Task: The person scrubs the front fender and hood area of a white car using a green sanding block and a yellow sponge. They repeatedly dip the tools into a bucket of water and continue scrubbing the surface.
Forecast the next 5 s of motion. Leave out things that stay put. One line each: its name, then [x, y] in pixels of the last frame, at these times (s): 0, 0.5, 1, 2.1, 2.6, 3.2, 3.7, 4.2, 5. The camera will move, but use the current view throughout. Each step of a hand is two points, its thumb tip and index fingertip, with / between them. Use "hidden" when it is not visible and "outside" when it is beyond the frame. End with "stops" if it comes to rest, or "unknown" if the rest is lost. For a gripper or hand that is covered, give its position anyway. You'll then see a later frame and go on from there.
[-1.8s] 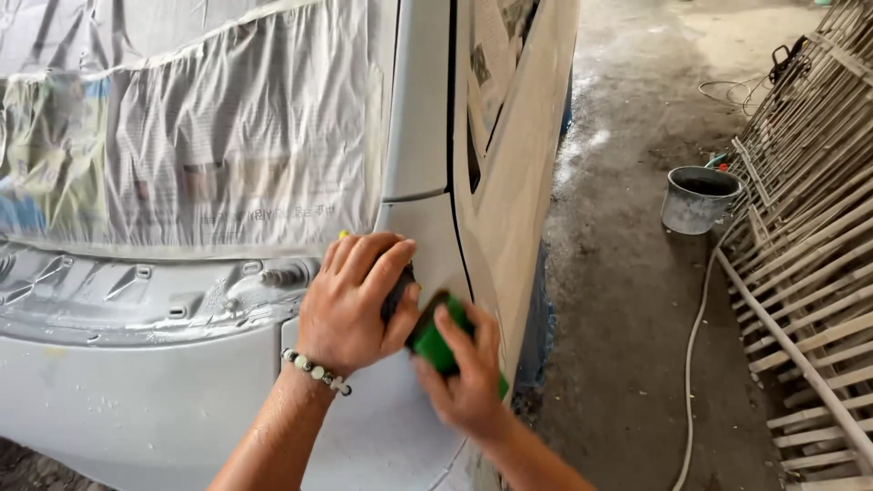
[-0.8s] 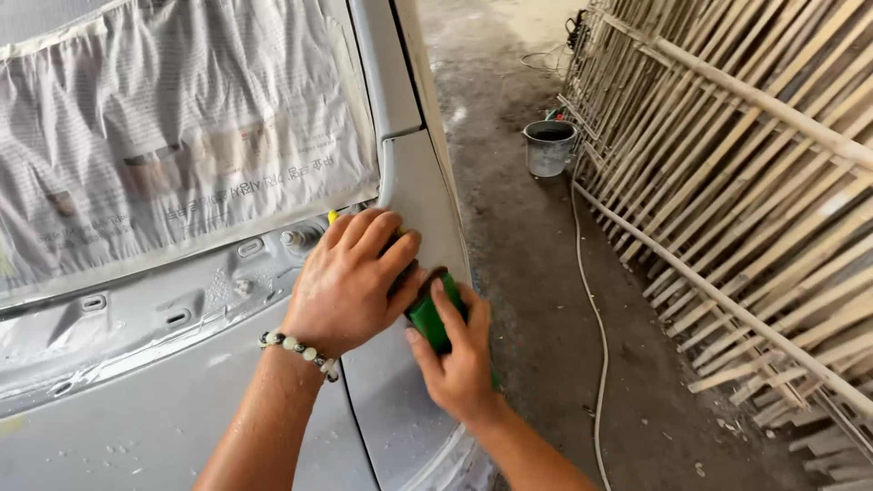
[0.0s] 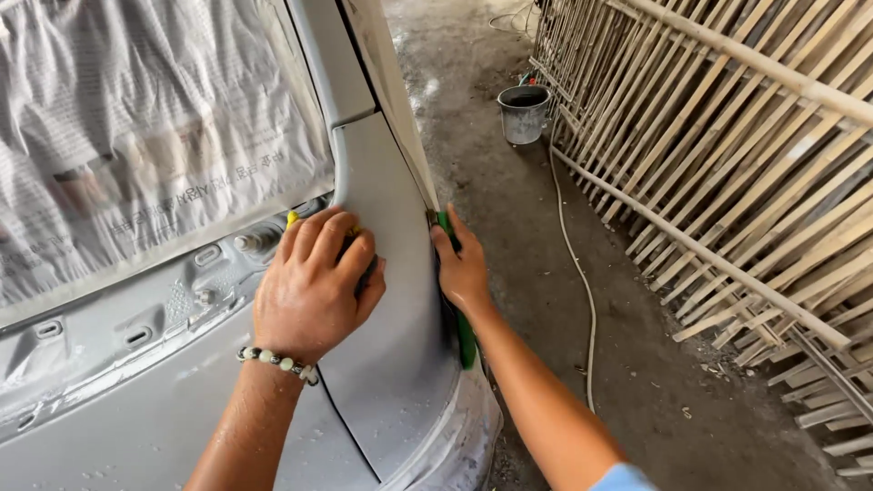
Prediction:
green sanding block: [457, 289] [449, 332] [454, 341] [474, 357] [458, 338] [473, 351] [475, 380] [467, 369] [470, 359]
yellow and dark grey sponge: [327, 245] [331, 239] [346, 254] [359, 250] [354, 246] [362, 250] [361, 236] stops
yellow-backed sandpaper sheet: [434, 222] [422, 281] hidden hidden [435, 312] [440, 317] [444, 320] hidden hidden
left hand: [379, 265]/[367, 248] [375, 259]/[371, 244] [410, 269]/[404, 249] [420, 266]/[415, 246] [416, 260]/[415, 240] [422, 264]/[419, 240] [423, 253]/[420, 232] [425, 258]/[419, 234] [428, 253]/[426, 231]
right hand: [436, 244]/[452, 216] [423, 293]/[442, 250] [435, 274]/[448, 247] [444, 295]/[451, 271] [433, 270]/[436, 251] [447, 282]/[455, 270] [449, 323]/[460, 293] [450, 300]/[467, 283] [454, 304]/[468, 280]

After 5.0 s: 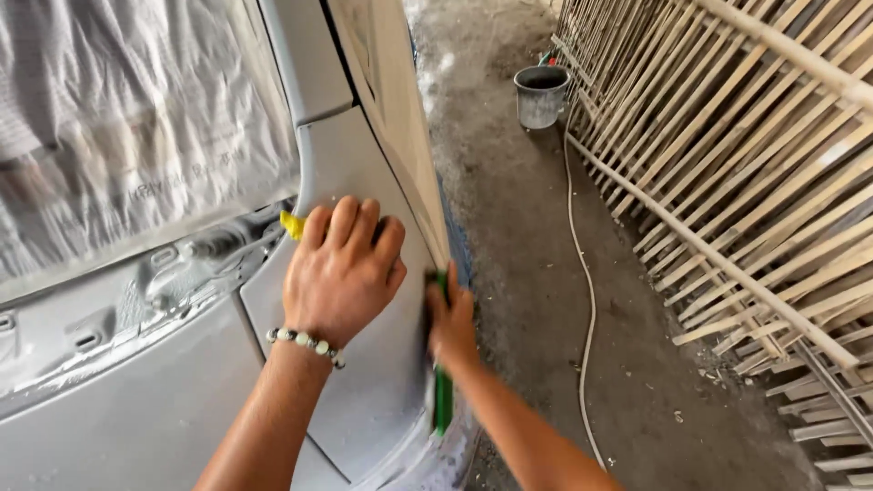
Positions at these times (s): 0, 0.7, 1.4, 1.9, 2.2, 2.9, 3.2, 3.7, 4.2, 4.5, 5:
green sanding block: [442, 357] [444, 342] [433, 228] [436, 208] [412, 200] [371, 150] [415, 244] [393, 158] [396, 159] [435, 238] [451, 273]
yellow and dark grey sponge: [311, 232] [321, 226] [333, 200] [348, 102] [332, 275] [325, 265] [326, 269] [345, 251] [355, 260] [353, 259] [353, 269]
yellow-backed sandpaper sheet: hidden hidden hidden hidden hidden hidden [395, 231] [364, 131] [395, 189] [415, 226] [431, 257]
left hand: [388, 255]/[386, 231] [392, 257]/[387, 238] [404, 212]/[397, 187] [413, 108]/[406, 96] [361, 268]/[351, 237] [352, 262]/[334, 225] [358, 259]/[345, 212] [382, 246]/[374, 208] [386, 252]/[375, 216] [386, 247]/[372, 220] [387, 257]/[370, 234]
right hand: [428, 301]/[446, 276] [430, 274]/[441, 252] [406, 192]/[425, 145] [405, 198]/[421, 143] [391, 206]/[406, 141] [347, 186]/[356, 112] [399, 240]/[416, 183] [372, 164]/[394, 117] [363, 144]/[386, 85] [415, 241]/[430, 195] [437, 280]/[446, 240]

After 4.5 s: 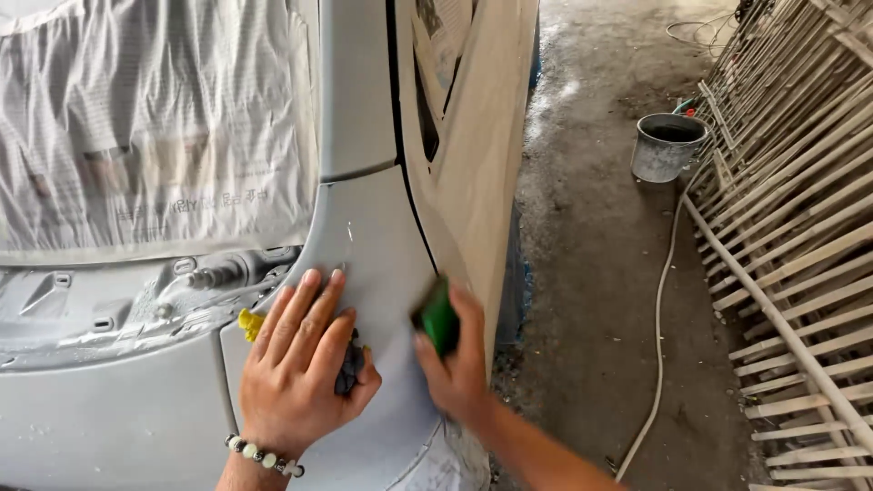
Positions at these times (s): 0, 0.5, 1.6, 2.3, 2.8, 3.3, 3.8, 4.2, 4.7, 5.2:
green sanding block: [439, 327] [456, 364] [486, 444] [481, 427] [486, 435] [385, 313] [376, 277] [389, 347] [435, 257] [386, 345]
yellow and dark grey sponge: [311, 352] [309, 362] [421, 356] [413, 347] [359, 367] [298, 383] [293, 385] [297, 389] [301, 382] [301, 380]
yellow-backed sandpaper sheet: [421, 307] [439, 338] [473, 439] [466, 418] [475, 423] [347, 286] [342, 272] [339, 261] [335, 248] [311, 314]
left hand: [357, 343]/[348, 311] [355, 355]/[342, 325] [448, 396]/[440, 364] [438, 390]/[438, 346] [400, 409]/[404, 377] [337, 406]/[322, 384] [326, 402]/[322, 384] [329, 402]/[320, 380] [334, 399]/[325, 373] [332, 390]/[323, 364]
right hand: [418, 323]/[448, 278] [439, 365]/[462, 324] [487, 383]/[478, 378] [481, 368]/[464, 373] [485, 377]/[482, 361] [357, 314]/[385, 255] [337, 244]/[368, 187] [339, 339]/[305, 295] [362, 288]/[326, 229] [333, 373]/[303, 315]

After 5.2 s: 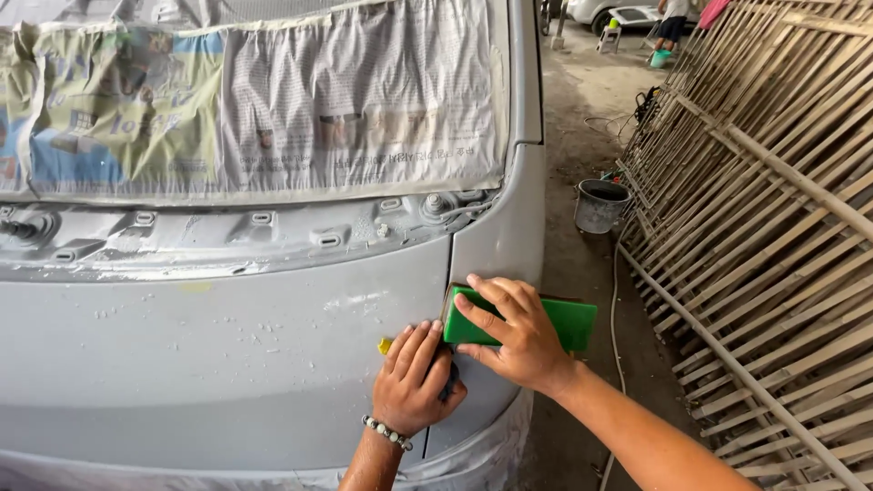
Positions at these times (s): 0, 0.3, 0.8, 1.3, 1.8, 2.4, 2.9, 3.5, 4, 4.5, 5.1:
green sanding block: [521, 321] [519, 322] [514, 319] [513, 313] [552, 275] [550, 284] [526, 311] [530, 274] [515, 343] [505, 334] [512, 322]
yellow-backed sandpaper sheet: [449, 303] [443, 302] [441, 305] [434, 300] [469, 273] hidden hidden [492, 247] [465, 307] [466, 309] [480, 320]
left hand: [451, 372]/[445, 349] [448, 371]/[442, 349] [449, 373]/[441, 352] [451, 369]/[442, 345] [450, 372]/[442, 353] [448, 376]/[442, 353] [445, 376]/[438, 355] [447, 381]/[440, 360] [450, 384]/[441, 361] stops
right hand: [461, 353]/[454, 300] [455, 345]/[448, 297] [453, 353]/[461, 296] [446, 350]/[446, 290] [484, 304]/[481, 251] [481, 329]/[460, 286] [468, 324]/[463, 281] [492, 274]/[519, 234] [457, 356]/[480, 310] [459, 342]/[495, 293] [492, 330]/[521, 281]

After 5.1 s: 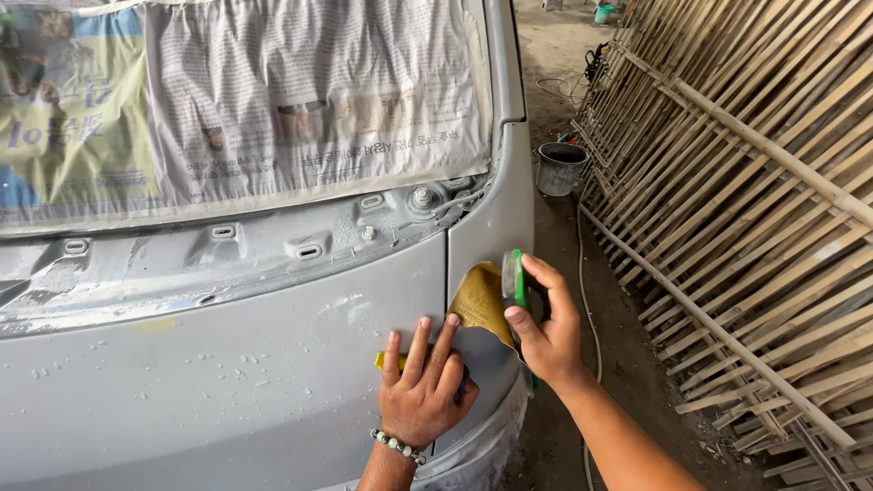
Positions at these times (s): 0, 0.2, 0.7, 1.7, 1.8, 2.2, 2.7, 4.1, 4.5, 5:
green sanding block: [520, 303] [528, 301] [520, 317] [519, 305] [516, 314] [529, 345] [528, 423] outside outside outside
yellow and dark grey sponge: [417, 368] [417, 368] [422, 367] [418, 379] [418, 379] [428, 380] [474, 467] hidden outside outside
yellow-backed sandpaper sheet: [482, 306] [483, 303] [471, 289] [478, 275] [472, 285] [460, 325] [515, 424] hidden hidden hidden
left hand: [459, 370]/[452, 359] [460, 371]/[452, 359] [461, 370]/[453, 359] [453, 377]/[443, 366] [452, 378]/[442, 364] [456, 376]/[443, 355] [488, 465]/[467, 443] outside outside outside
right hand: [503, 314]/[522, 261] [506, 312]/[532, 259] [468, 336]/[494, 281] [476, 318]/[499, 265] [474, 316]/[500, 270] [475, 351]/[467, 319] [499, 396]/[493, 348] outside outside outside

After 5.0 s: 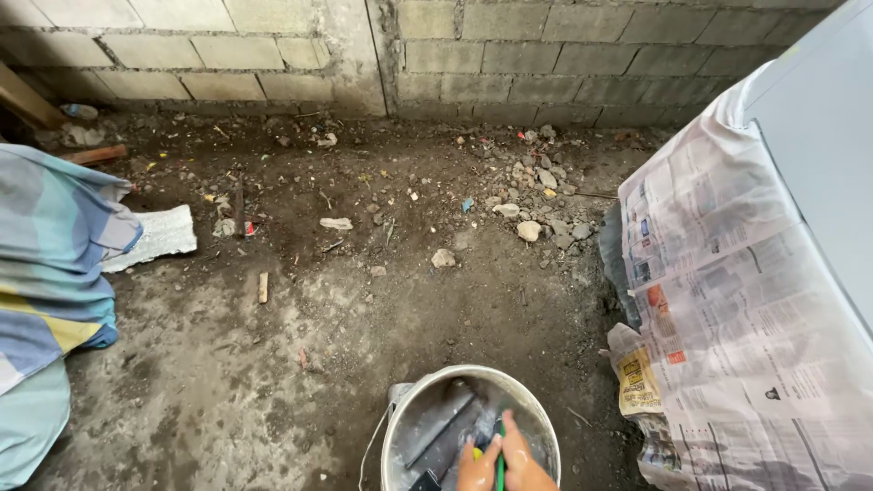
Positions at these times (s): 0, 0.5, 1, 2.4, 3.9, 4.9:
green sanding block: [499, 457] [487, 456] [507, 454] [503, 483] outside outside
yellow and dark grey sponge: [479, 439] [463, 433] [460, 435] [463, 442] outside outside
yellow-backed sandpaper sheet: hidden [476, 460] [483, 460] outside outside outside
left hand: [499, 439]/[467, 439] [476, 436]/[471, 427] [481, 460]/[470, 428] [473, 447]/[462, 445] outside outside
right hand: [508, 409]/[485, 430] [491, 401]/[480, 414] [494, 410]/[496, 401] [478, 421]/[488, 425] outside outside

